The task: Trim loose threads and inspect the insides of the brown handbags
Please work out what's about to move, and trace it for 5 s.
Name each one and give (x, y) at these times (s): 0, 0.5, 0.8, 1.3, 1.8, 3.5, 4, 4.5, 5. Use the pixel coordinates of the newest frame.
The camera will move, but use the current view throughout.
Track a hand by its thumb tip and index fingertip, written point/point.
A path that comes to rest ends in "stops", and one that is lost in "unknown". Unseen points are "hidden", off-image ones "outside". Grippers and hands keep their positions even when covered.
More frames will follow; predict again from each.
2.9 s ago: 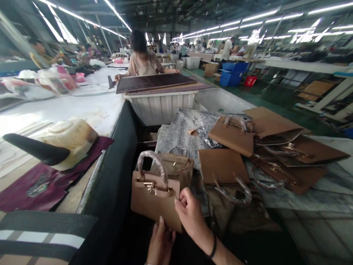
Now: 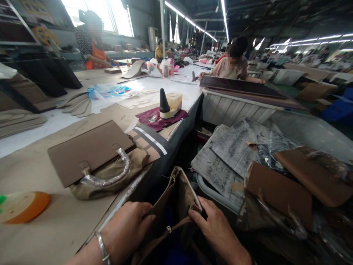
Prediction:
brown handbag with gold clasp and olive lining: (172, 217) (164, 221) (155, 221) (147, 224) (133, 232) (161, 234) (165, 221) (167, 217) (153, 224)
right hand: (190, 213)/(190, 200) (188, 218)/(180, 210) (185, 224)/(179, 215) (180, 223)/(177, 215) (166, 221)/(166, 223) unknown

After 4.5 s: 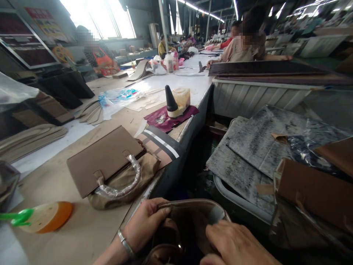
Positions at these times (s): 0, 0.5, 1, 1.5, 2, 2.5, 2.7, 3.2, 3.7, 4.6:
brown handbag with gold clasp and olive lining: (185, 236) (169, 243) (176, 227) (181, 219) (183, 216) (184, 216) (184, 219) (186, 222) (187, 223) (183, 222)
left hand: (174, 212)/(173, 216) (167, 219)/(168, 221) (170, 208)/(171, 208) (180, 199)/(182, 200) (178, 196)/(179, 195) (179, 196)/(181, 195) (179, 197)/(180, 197) (178, 199)/(178, 201) (178, 201)/(178, 202) (186, 199)/(181, 205)

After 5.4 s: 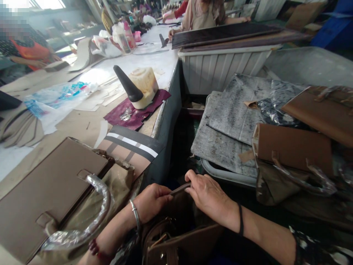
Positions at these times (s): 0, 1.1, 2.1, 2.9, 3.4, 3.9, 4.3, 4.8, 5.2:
brown handbag with gold clasp and olive lining: (181, 230) (182, 229) (179, 226) (182, 217) (193, 213) (193, 213) (189, 213) (189, 210) (190, 210)
left hand: (173, 201)/(172, 210) (175, 212)/(173, 219) (177, 197)/(171, 207) (168, 203)/(168, 199) (178, 187)/(174, 189) (175, 182)/(173, 186) (174, 181)/(175, 183) (178, 182)/(174, 188) (179, 184)/(174, 191)
right hand: (186, 192)/(183, 185) (182, 194)/(181, 195) (181, 191)/(181, 191) (184, 184)/(183, 184) (196, 184)/(195, 184) (198, 191)/(196, 190) (195, 194)/(192, 196) (196, 181)/(198, 183) (195, 181)/(192, 179)

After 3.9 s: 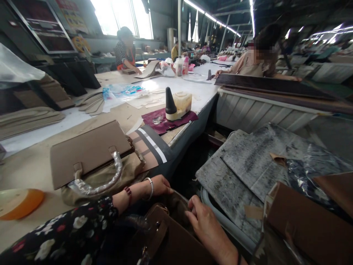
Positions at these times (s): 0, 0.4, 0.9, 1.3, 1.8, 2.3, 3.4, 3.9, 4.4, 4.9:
brown handbag with gold clasp and olive lining: (174, 234) (169, 232) (171, 229) (172, 229) (172, 229) (171, 230) hidden hidden (154, 240) (148, 253)
right hand: (187, 215)/(185, 213) (183, 216)/(179, 217) (189, 206)/(190, 209) (188, 205)/(186, 201) (188, 205)/(185, 204) (187, 204)/(185, 206) unknown

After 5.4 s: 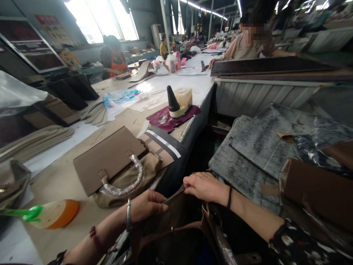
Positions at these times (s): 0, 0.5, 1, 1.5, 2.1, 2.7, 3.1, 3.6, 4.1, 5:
brown handbag with gold clasp and olive lining: (175, 231) (182, 228) (177, 225) (167, 227) (165, 232) (168, 235) (171, 237) (166, 241) (170, 239) (176, 231)
left hand: (168, 212)/(170, 217) (168, 213)/(168, 222) (162, 212)/(162, 222) unknown
right hand: (183, 193)/(185, 193) (175, 194)/(177, 192) (171, 189)/(172, 189) (162, 190)/(164, 189) (156, 191)/(160, 191) (158, 193)/(157, 187) (167, 191)/(166, 191) (180, 194)/(179, 197) (177, 194)/(176, 196) (196, 218)/(194, 223)

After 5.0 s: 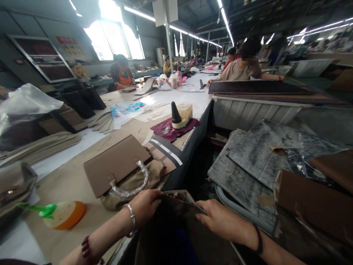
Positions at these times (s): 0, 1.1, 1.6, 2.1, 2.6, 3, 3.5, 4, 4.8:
brown handbag with gold clasp and olive lining: (179, 232) (177, 239) (182, 242) (195, 244) (208, 245) (203, 237) (209, 240) (207, 239) (205, 241)
left hand: (158, 204)/(164, 204) (153, 206)/(159, 207) (156, 217)/(165, 201) (168, 214)/(173, 192) (202, 221)/(205, 209) (190, 205)/(193, 201) (191, 221)/(195, 226) (196, 228)/(194, 237) (209, 226)/(204, 231)
right hand: (197, 220)/(195, 225) (204, 243)/(203, 246) (224, 251)/(219, 247) (233, 264)/(223, 247) outside/(227, 247) outside/(226, 250) (228, 232)/(228, 236) (228, 234)/(227, 234) (226, 232)/(220, 229)

